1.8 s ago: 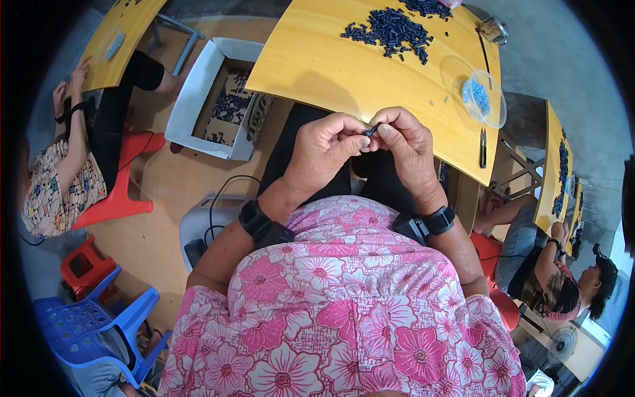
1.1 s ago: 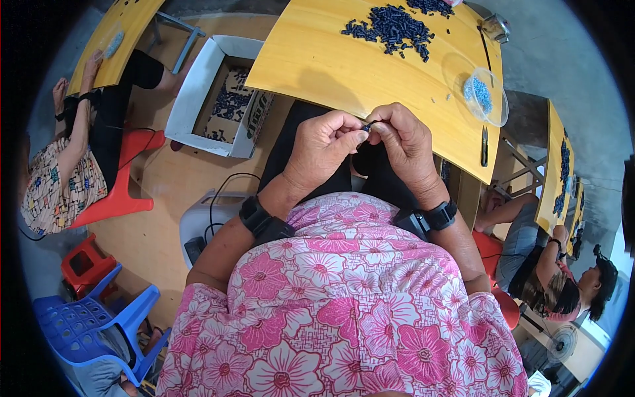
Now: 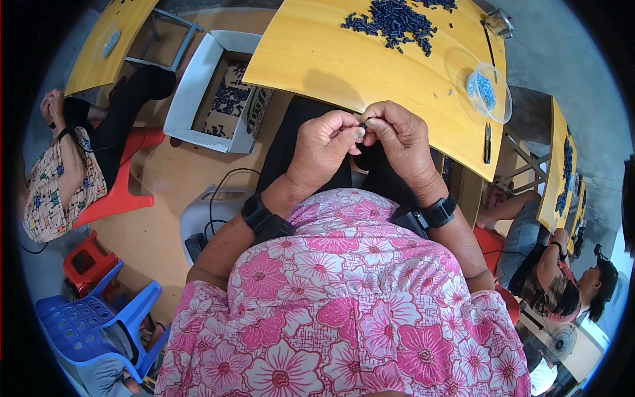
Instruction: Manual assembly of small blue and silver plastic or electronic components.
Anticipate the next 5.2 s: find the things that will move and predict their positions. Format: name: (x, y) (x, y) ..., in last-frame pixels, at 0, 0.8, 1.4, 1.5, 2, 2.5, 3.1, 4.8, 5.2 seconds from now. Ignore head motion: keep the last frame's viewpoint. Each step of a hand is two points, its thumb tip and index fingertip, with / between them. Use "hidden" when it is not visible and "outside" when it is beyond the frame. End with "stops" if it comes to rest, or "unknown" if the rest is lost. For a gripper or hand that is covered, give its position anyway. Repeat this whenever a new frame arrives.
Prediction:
small dark blue plastic sleeve: (362, 125) (366, 113) (391, 97) (389, 102) (395, 102) (386, 98) (388, 96) (407, 108) (401, 99)
left hand: (359, 131)/(363, 129) (361, 117)/(365, 118) (384, 105)/(386, 102) (384, 109)/(385, 106) (391, 109)/(391, 107) (382, 104)/(385, 104) (382, 102)/(384, 101) (404, 111)/(405, 111) (397, 104)/(398, 106)
right hand: (371, 121)/(365, 121) (375, 114)/(368, 109) (403, 97)/(394, 94) (404, 100)/(396, 99) (405, 99)/(402, 97) (393, 100)/(391, 92) (400, 90)/(392, 89) (424, 100)/(412, 102) (416, 90)/(398, 97)

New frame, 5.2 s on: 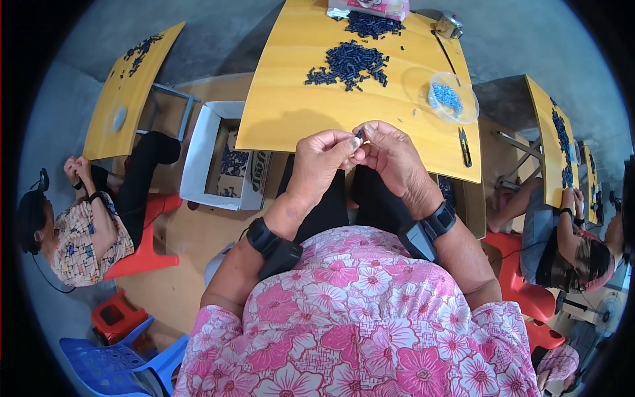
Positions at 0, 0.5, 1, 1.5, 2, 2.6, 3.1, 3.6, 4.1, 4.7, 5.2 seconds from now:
small dark blue plastic sleeve: (359, 136) (358, 142) (354, 146) (358, 155) (357, 157) (354, 161) (357, 149) (364, 157) (370, 165) (375, 157) (381, 148)
left hand: (355, 142)/(359, 143) (354, 148)/(354, 142) (356, 156)/(355, 139) (369, 168)/(364, 141) (367, 170)/(362, 143) (370, 173)/(362, 149) (352, 151)/(360, 151) (351, 154)/(353, 164) (347, 165)/(352, 169) (379, 184)/(381, 171) (376, 160)/(376, 154)
right hand: (369, 124)/(357, 135) (364, 133)/(354, 153) (362, 143)/(352, 155) (357, 163)/(355, 150) (355, 168)/(355, 153) (352, 171)/(352, 157) (358, 159)/(352, 147) (356, 160)/(351, 149) (383, 144)/(351, 158) (396, 159)/(359, 156) (398, 127)/(349, 132)

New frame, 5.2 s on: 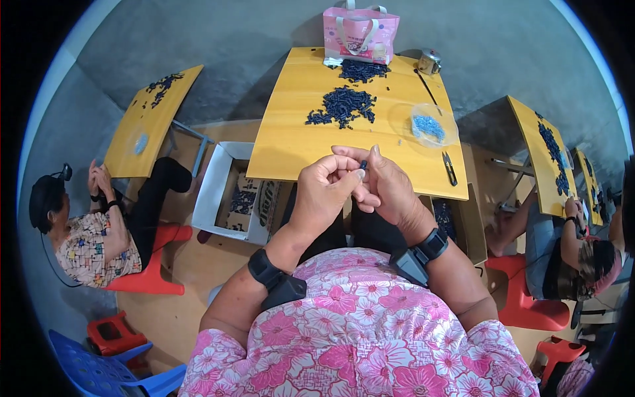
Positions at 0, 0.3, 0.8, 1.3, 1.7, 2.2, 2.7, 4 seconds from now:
small dark blue plastic sleeve: (371, 120) (371, 120) (371, 120) (371, 120) (371, 120) (371, 120) (373, 123) (352, 158)
left hand: (359, 174)/(360, 171) (350, 167)/(355, 167) (350, 182)/(354, 175) (335, 181)/(339, 176) (331, 160)/(332, 154) (333, 165)/(331, 155) (334, 164)/(332, 153) (348, 168)/(347, 159)
right hand: (375, 145)/(337, 154) (372, 149)/(340, 156) (428, 173)/(418, 177) (481, 225)/(482, 223) (413, 173)/(410, 169) (385, 132)/(383, 122) (379, 130)/(378, 125) (357, 163)/(355, 160)

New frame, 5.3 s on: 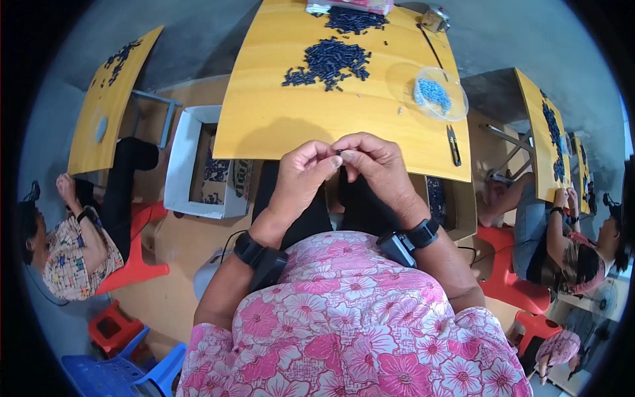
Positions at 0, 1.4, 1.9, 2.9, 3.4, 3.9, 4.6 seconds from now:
small dark blue plastic sleeve: (337, 153) (333, 148) (333, 142) (337, 149) (338, 152) (337, 153) (333, 138)
tiny silver metal insert: (356, 95) (352, 98) (360, 109) hidden hidden hidden hidden
left hand: (339, 159)/(340, 157) (331, 156)/(332, 152) (333, 151)/(334, 148) (336, 157)/(338, 154) (336, 158)/(338, 155) (335, 158)/(336, 156) (333, 147)/(337, 146)
right hand: (346, 153)/(336, 150) (360, 111)/(360, 105) (367, 120)/(361, 114) (349, 144)/(337, 143) (348, 148)/(338, 147) (346, 153)/(338, 147) (345, 146)/(337, 134)

